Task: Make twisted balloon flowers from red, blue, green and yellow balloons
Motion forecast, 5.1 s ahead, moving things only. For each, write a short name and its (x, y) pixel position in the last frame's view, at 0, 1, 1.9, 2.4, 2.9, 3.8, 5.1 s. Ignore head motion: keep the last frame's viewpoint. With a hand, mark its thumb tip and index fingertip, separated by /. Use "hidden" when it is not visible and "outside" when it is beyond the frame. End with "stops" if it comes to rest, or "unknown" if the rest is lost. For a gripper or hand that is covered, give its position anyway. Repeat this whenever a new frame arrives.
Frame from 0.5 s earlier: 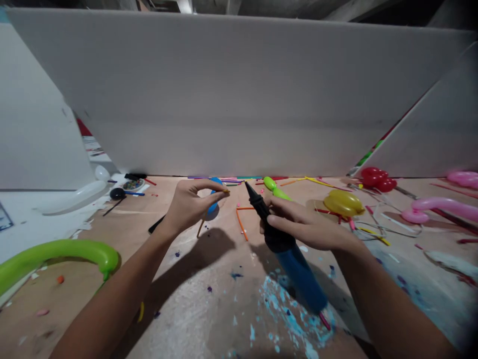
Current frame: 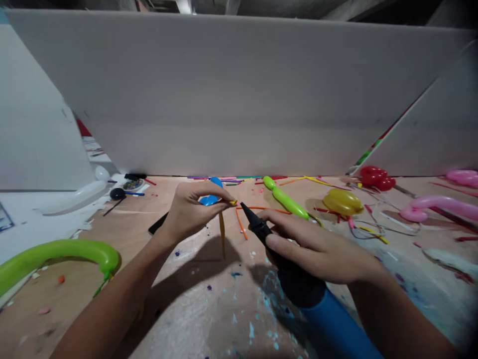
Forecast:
long yellow modelling balloon: (222, 221) (220, 229) (214, 253) (221, 255) (230, 241) (236, 250) (236, 253)
blue and black balloon hand pump: (310, 297) (299, 301) (254, 340) stops
left hand: (236, 202)/(234, 202) (235, 213)/(239, 217) (227, 222)/(238, 222) (238, 224)/(240, 223) (238, 227)/(245, 229) (241, 227)/(244, 229) (232, 228)/(237, 229)
right hand: (264, 240)/(253, 235) (254, 242)/(247, 248) (239, 225)/(236, 221) (250, 224)/(242, 225) (250, 226)/(246, 229) (255, 231)/(251, 234) (252, 232)/(246, 235)

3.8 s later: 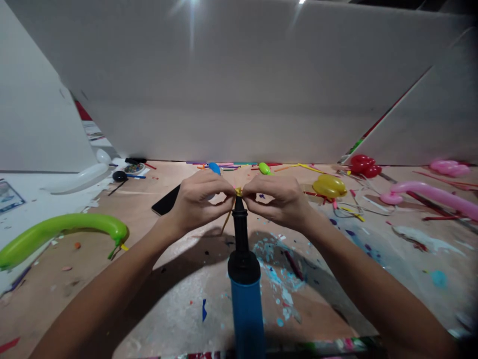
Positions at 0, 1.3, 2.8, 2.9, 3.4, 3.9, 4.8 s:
long yellow modelling balloon: (229, 213) (240, 219) (225, 218) (228, 217) (232, 196) (227, 217) (231, 186)
right hand: (246, 199)/(242, 201) (243, 200)/(238, 202) (241, 201)/(238, 202) (241, 200)/(238, 201) (238, 200)/(236, 201) (238, 200)/(236, 201) (235, 202)/(237, 202)

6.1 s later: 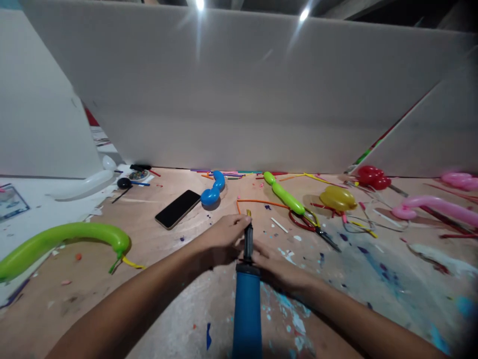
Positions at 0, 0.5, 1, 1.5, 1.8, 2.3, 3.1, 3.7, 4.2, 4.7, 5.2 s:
long yellow modelling balloon: (249, 212) (251, 230) stops
blue and black balloon hand pump: (247, 289) (221, 286) stops
black smartphone: (178, 208) (189, 195) (233, 174) (235, 182) (237, 190) (235, 191) (230, 190) (185, 175) (220, 178) (230, 184) (233, 186)
left hand: (250, 215)/(251, 227) (193, 205)/(180, 183) (227, 167)/(228, 162) (224, 177)/(223, 166) (227, 186)/(225, 174) (227, 187)/(225, 174) (221, 184)/(219, 172) (180, 170)/(178, 161) (212, 173)/(208, 161) (212, 167)/(207, 176) (220, 174)/(228, 173)
right hand: (258, 250)/(246, 242) (250, 247)/(247, 226) (229, 199)/(226, 180) (237, 193)/(229, 188) (234, 205)/(232, 198) (233, 208)/(233, 201) (231, 208)/(231, 199) (225, 215)/(221, 207) (222, 200)/(219, 180) (232, 209)/(226, 187) (232, 208)/(227, 187)

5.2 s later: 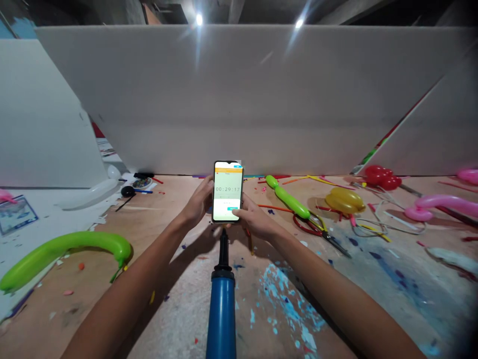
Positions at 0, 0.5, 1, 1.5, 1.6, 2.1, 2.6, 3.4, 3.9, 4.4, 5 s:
long yellow modelling balloon: (249, 235) (249, 235) (249, 235) (249, 235) (249, 235) (249, 235) (249, 235) (244, 248) (241, 204) (221, 186) (218, 162)
blue and black balloon hand pump: (223, 296) (223, 296) (223, 296) (223, 296) (223, 296) (223, 296) (221, 298) (230, 301) (251, 298) (251, 295) (247, 306)
black smartphone: (228, 191) (231, 195) (228, 198) (226, 201) (227, 201) (209, 195) (174, 206) (173, 209) stops
left hand: (217, 180)/(225, 178) (224, 190)/(231, 177) (218, 183)/(235, 188) (214, 182)/(234, 187) (212, 181)/(234, 186) (198, 175)/(213, 181) (178, 192)/(176, 195) (229, 207)/(237, 216) (242, 190)/(244, 199) (227, 182)/(224, 188) (225, 181)/(220, 183)
right hand: (230, 213)/(225, 193) (234, 219)/(228, 195) (232, 215)/(223, 199) (231, 208)/(222, 204) (232, 204)/(223, 207) (230, 226)/(226, 219) (217, 234)/(232, 245) (225, 290)/(221, 278) (249, 269)/(237, 284) (253, 278)/(235, 307) (245, 268)/(235, 296)

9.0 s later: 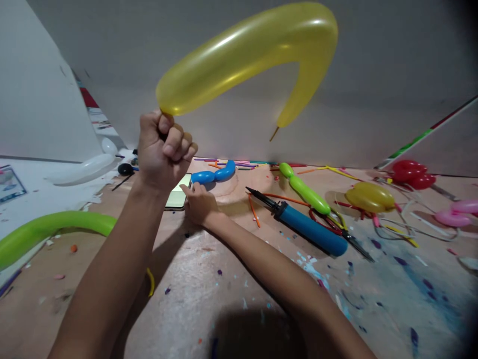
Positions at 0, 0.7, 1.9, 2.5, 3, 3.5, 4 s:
long yellow modelling balloon: (288, 35) (275, 54) (273, 58) (302, 87) (316, 72) (314, 76) (246, 87)
small twisted blue balloon: (214, 176) (212, 166) (220, 167) stops
left hand: (165, 105)/(163, 133) (156, 116)/(157, 136) (155, 123)/(157, 143) (199, 148)/(195, 163) (232, 179)/(227, 187) (234, 184)/(232, 191) (218, 185)/(231, 159)
right hand: (189, 199)/(181, 184) (185, 185)/(184, 175) (190, 186)/(184, 189) (226, 129)/(207, 129) (240, 146)/(233, 159) (242, 151)/(239, 165) (226, 184)/(232, 193)

